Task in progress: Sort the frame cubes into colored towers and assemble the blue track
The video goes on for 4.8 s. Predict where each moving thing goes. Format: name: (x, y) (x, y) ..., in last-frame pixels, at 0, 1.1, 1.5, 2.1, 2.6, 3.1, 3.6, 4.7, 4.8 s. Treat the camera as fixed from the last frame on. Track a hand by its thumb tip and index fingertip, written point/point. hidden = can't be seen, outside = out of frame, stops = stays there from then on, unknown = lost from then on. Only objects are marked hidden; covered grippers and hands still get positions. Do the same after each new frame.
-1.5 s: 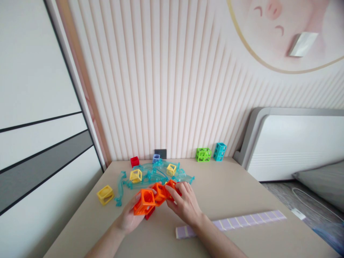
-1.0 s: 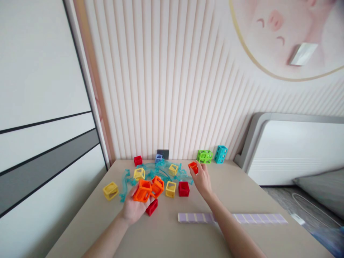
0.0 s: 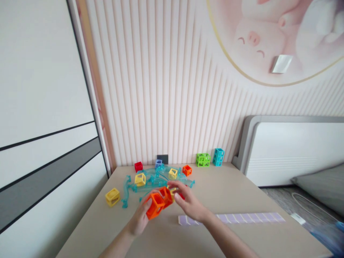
orange frame cube: (166, 196) (173, 175) (155, 176) stops
orange frame cube: (155, 205) (133, 202) (135, 205) (136, 207) (137, 208) (137, 203) stops
teal frame cube: (218, 163) (218, 163) (218, 163) (218, 163) (218, 163) (218, 163) (218, 163) (205, 153) (201, 152)
teal frame cube: (219, 157) (219, 157) (219, 157) (219, 157) (219, 157) (219, 157) (219, 157) (210, 153) (208, 153)
lilac snake twist puzzle: (233, 219) (233, 219) (233, 219) (233, 219) (233, 219) (232, 214) (224, 200) (219, 199) (219, 199)
left hand: (149, 200)/(157, 194) (136, 205)/(136, 191) (138, 209)/(139, 194) (135, 209)/(141, 194) (134, 211)/(141, 196) (136, 210)/(146, 198) (144, 207)/(153, 195) (160, 188)/(165, 180) (161, 188)/(166, 179)
right hand: (175, 193)/(169, 184) (172, 176)/(174, 176) (155, 180)/(154, 177) (160, 183)/(156, 173) (197, 213)/(191, 208) (199, 208)/(197, 208) (204, 191)/(200, 192) (210, 158)/(215, 155) (208, 159)/(215, 157)

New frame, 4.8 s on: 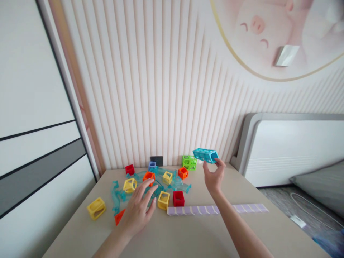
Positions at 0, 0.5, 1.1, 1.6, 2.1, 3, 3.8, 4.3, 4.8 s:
teal frame cube: (198, 153) (148, 210) (147, 212) (155, 221) (157, 219) (161, 224) (144, 234) (96, 235) (97, 233)
teal frame cube: (205, 155) (160, 199) (164, 196) (159, 197) (158, 194) (159, 202) (161, 194) (171, 184) (176, 186)
teal frame cube: (212, 156) (172, 191) (179, 197) (172, 196) (174, 189) (168, 165) (171, 164) stops
left hand: (152, 197)/(157, 185) (147, 208)/(154, 198) (152, 219)/(149, 197) (156, 232)/(161, 208) (162, 230)/(163, 205) (166, 239)/(170, 212) (149, 245)/(151, 215) (101, 236)/(98, 224) (100, 236)/(95, 226)
right hand: (205, 162)/(213, 159) (169, 203)/(175, 189) (172, 210)/(181, 200) (170, 207)/(173, 203) (173, 198)/(175, 194) (168, 168)/(167, 162) (165, 195)/(166, 185) (174, 187)/(170, 175) (187, 167)/(186, 159)

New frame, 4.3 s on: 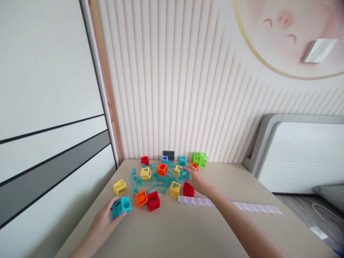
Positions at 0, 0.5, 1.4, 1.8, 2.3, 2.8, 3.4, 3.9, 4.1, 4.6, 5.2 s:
green frame cube: (204, 156) (203, 155) (211, 164) (210, 162) (210, 164) (220, 160) (189, 165) (183, 177) stops
green frame cube: (203, 163) (206, 166) (210, 172) (209, 170) (208, 172) (220, 168) (188, 177) (184, 191) (185, 194) stops
green frame cube: (197, 156) (197, 155) (207, 161) (204, 159) (204, 161) (212, 161) (178, 165) (172, 179) (171, 182) (168, 181) (169, 184)
green frame cube: (196, 162) (196, 161) (206, 168) (203, 166) (202, 168) (212, 169) (178, 177) (174, 195) (173, 197) (170, 197) (173, 200)
left hand: (125, 210)/(122, 200) (123, 210)/(119, 202) (131, 216)/(136, 198) (170, 205)/(177, 191) (199, 172)/(198, 171) (200, 172)/(199, 170) (177, 171)/(173, 161) (173, 187)/(173, 180) (172, 188)/(173, 182) (168, 187)/(173, 183) (165, 186)/(172, 183)
right hand: (185, 180)/(181, 169) (198, 163)/(197, 156) (213, 166)/(210, 163) (211, 165)/(206, 161) (210, 169)/(205, 164) (224, 163)/(223, 163) (192, 174)/(191, 172) (188, 184)/(187, 174) (188, 183)/(184, 175) (189, 184)/(184, 178) (191, 181)/(183, 181)

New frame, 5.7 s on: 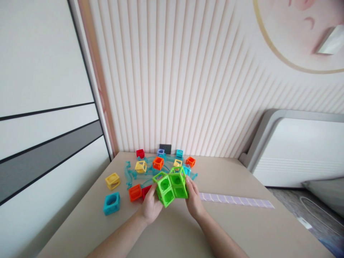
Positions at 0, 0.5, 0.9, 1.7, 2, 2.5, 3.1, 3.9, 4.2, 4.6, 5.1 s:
green frame cube: (177, 177) (175, 175) (173, 174) (176, 175) (178, 176) (180, 176) (186, 172) (186, 172) (189, 165) (179, 155) (171, 157)
green frame cube: (181, 191) (179, 189) (176, 187) (175, 185) (177, 187) (180, 186) (180, 185) (178, 183) (178, 184) (157, 166) hidden
green frame cube: (163, 183) (161, 181) (160, 180) (163, 183) (165, 185) (168, 186) (168, 190) (170, 191) (172, 190) (150, 166) (125, 151)
green frame cube: (167, 198) (166, 196) (165, 195) (166, 196) (168, 197) (170, 200) (170, 205) (171, 205) (171, 207) (151, 181) (120, 160)
left hand: (161, 180)/(166, 174) (160, 179)/(164, 170) (158, 178)/(163, 169) (160, 184)/(165, 176) (163, 184)/(167, 179) (166, 186)/(170, 179) (165, 185)/(173, 182) (166, 186)/(175, 185) (167, 186)/(174, 186) (146, 162)/(151, 164) (126, 148)/(125, 153)
right hand: (186, 179)/(179, 176) (185, 178)/(178, 175) (185, 181)/(181, 174) (182, 182)/(180, 175) (185, 184)/(182, 176) (184, 186)/(177, 181) (187, 184)/(188, 170) (182, 183)/(187, 169) (183, 178)/(190, 163) (173, 174)/(180, 153) (172, 163)/(170, 155)

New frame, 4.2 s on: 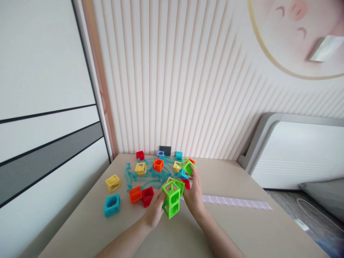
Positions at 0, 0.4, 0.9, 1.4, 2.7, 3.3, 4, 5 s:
green frame cube: (189, 167) (179, 157) (171, 159) (170, 162) stops
green frame cube: (177, 186) (157, 168) hidden hidden (167, 204) (167, 206) stops
green frame cube: (171, 192) (150, 168) (125, 153) (129, 157) (131, 163) (129, 169) (132, 167) hidden
green frame cube: (171, 209) (151, 183) (120, 162) (123, 165) hidden (123, 160) stops
lilac snake twist puzzle: (223, 201) (223, 201) (223, 201) (223, 201) (223, 201) (223, 201) (229, 201) (201, 154)
left hand: (167, 188)/(174, 187) (147, 164)/(151, 166) (126, 150)/(125, 155) (129, 154)/(128, 157) (133, 165)/(134, 159) (130, 168)/(129, 166) (131, 167)/(131, 161) (152, 155)/(151, 157)
right hand: (182, 180)/(190, 165) (173, 176)/(179, 155) (172, 165)/(170, 157) (171, 167)/(168, 159) (170, 210)/(164, 194) (180, 207)/(175, 191) (219, 201)/(216, 199) (179, 156)/(183, 155)

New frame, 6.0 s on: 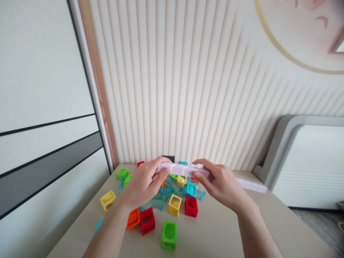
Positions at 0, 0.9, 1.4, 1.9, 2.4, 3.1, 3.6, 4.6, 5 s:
lilac snake twist puzzle: (211, 176) (202, 175) (207, 187) (201, 177) (199, 175) (204, 204) (186, 167) (190, 193) (178, 181)
left hand: (169, 170)/(171, 168) (172, 169)/(174, 153) (175, 187)/(174, 159) (170, 162)/(171, 167) (172, 166)/(173, 166) (172, 185)/(175, 172) (173, 164)/(174, 167) (170, 167)/(159, 145) (166, 159)/(164, 154)
right hand: (194, 172)/(195, 170) (193, 169)/(200, 181) (199, 175)/(205, 195) (184, 176)/(183, 171) (191, 177)/(186, 174) (200, 181)/(186, 202) (181, 169)/(187, 180) (182, 171)/(171, 173) (173, 184)/(168, 185)

